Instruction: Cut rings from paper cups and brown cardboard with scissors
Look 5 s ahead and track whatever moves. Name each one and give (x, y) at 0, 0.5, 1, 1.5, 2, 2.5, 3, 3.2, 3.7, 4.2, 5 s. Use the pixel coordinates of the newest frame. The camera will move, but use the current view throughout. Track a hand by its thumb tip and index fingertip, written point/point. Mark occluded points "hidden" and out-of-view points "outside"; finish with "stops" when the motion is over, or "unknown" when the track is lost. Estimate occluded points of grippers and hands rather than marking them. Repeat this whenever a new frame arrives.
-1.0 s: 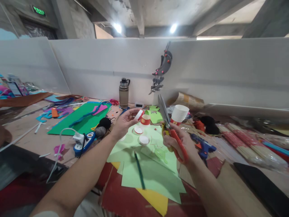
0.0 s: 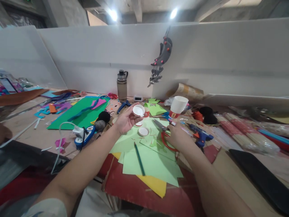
red and yellow handled scissors: (164, 130) (163, 136) stops
dark green pencil: (139, 159) (139, 159) (139, 159) (139, 159) (139, 159) (139, 159) (139, 159) (137, 164) (181, 127) (177, 126) (176, 126)
cut paper cup base, white with red rim: (139, 110) (136, 108) (134, 107) (138, 112) (142, 115) (136, 109) (136, 108) (136, 109) (143, 115) (147, 120) (145, 119)
cut paper cup base, white with red rim: (143, 131) (143, 131) (143, 131) (145, 128) (151, 123) (144, 140) (143, 142) stops
left hand: (134, 107)/(139, 104) (131, 105)/(136, 102) (128, 102)/(137, 103) (133, 105)/(140, 108) (138, 109)/(144, 111) (132, 104)/(136, 102) (131, 103)/(136, 104) (131, 104)/(138, 105) (139, 111)/(146, 109) (144, 116)/(152, 114) (142, 114)/(149, 114)
right hand: (167, 136)/(168, 131) (160, 129)/(157, 130) (157, 131)/(154, 131) (149, 131)/(149, 132) (156, 120)/(156, 120) (149, 131)/(146, 133) (145, 142)/(139, 143) (137, 155)/(137, 156) (164, 123)/(164, 122) (159, 119)/(158, 117) (160, 119)/(159, 117)

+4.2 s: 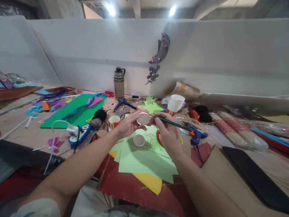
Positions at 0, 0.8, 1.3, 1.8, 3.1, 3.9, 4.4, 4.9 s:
left hand: (141, 114)/(148, 112) (139, 112)/(146, 112) (142, 119)/(148, 114) (145, 121)/(151, 116) stops

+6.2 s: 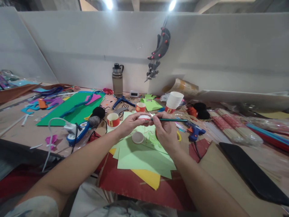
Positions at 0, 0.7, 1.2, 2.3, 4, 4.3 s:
red and yellow handled scissors: (178, 135) (178, 135) (178, 135) (178, 135) (161, 112) (160, 113)
dark green pencil: (170, 120) (169, 123) (166, 124) (153, 131) (147, 141) (147, 141)
cut paper cup base, white with red rim: (144, 118) (144, 118) (144, 118) (140, 113) (133, 108) (133, 108)
left hand: (146, 120)/(151, 115) (147, 120)/(152, 115) (147, 120)/(152, 116) (140, 115)/(145, 110) (133, 108)/(137, 104) (132, 108)/(137, 104)
right hand: (154, 116)/(153, 119) (152, 118)/(151, 120) (151, 118)/(149, 121) (147, 140)/(155, 143) (166, 124)/(163, 109) unknown

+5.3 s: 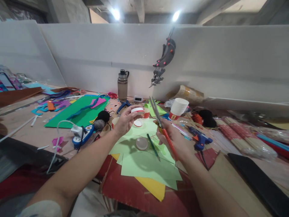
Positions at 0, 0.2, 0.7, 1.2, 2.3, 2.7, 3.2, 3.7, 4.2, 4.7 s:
red and yellow handled scissors: (161, 125) (155, 130) (154, 132) stops
right hand: (156, 134)/(153, 125) (153, 136)/(151, 133) (150, 138)/(153, 140) (149, 137)/(153, 140) stops

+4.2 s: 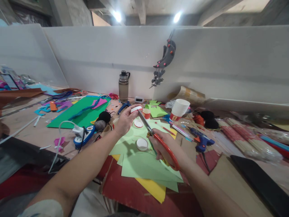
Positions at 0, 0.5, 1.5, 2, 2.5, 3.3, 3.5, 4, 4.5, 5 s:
red and yellow handled scissors: (153, 133) (152, 133) (152, 133) (152, 132) (156, 132) (158, 127) (159, 127) (163, 133) (164, 147) (164, 147)
cut paper cup base, white with red rim: (136, 109) (136, 109) (136, 109) (136, 109) (133, 111) (133, 111) (132, 111) (137, 114) (143, 119) (148, 123)
left hand: (138, 111)/(140, 105) (138, 111)/(140, 106) (138, 111)/(140, 106) (137, 110)/(137, 108) (135, 108)/(134, 107) (136, 109)/(134, 105) (136, 109)/(134, 105) (138, 112)/(136, 108) (144, 119)/(145, 115) (151, 124)/(151, 121)
right hand: (148, 138)/(151, 141) (149, 138)/(151, 141) (148, 139)/(150, 141) (148, 138)/(150, 140) (154, 135)/(151, 130) (162, 132)/(160, 125) (162, 132)/(159, 125) (164, 137)/(165, 131) (155, 127)/(156, 125) (155, 126)/(154, 127)

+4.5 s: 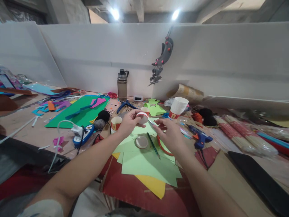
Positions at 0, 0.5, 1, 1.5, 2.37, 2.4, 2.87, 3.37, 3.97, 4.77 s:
cut paper cup base, white with red rim: (142, 118) (147, 121) (149, 123) (148, 128) (151, 122) (151, 122) (151, 122) (150, 122) (145, 118) (148, 124)
cut paper cup base, white with red rim: (142, 142) (142, 142) (142, 142) (142, 142) (142, 142) (142, 142) (142, 142) (142, 142) (142, 142) (153, 124)
left hand: (143, 117)/(144, 113) (150, 122)/(150, 119) (151, 124)/(151, 121) (152, 126)/(153, 124) (146, 119)/(149, 120) (146, 119)/(149, 120) (145, 118)/(149, 120) (145, 120)/(148, 122) (142, 116)/(144, 116) (149, 120)/(150, 119)
right hand: (154, 125)/(155, 123) (154, 124)/(153, 125) (154, 124)/(155, 127) (154, 128)/(154, 130) unknown

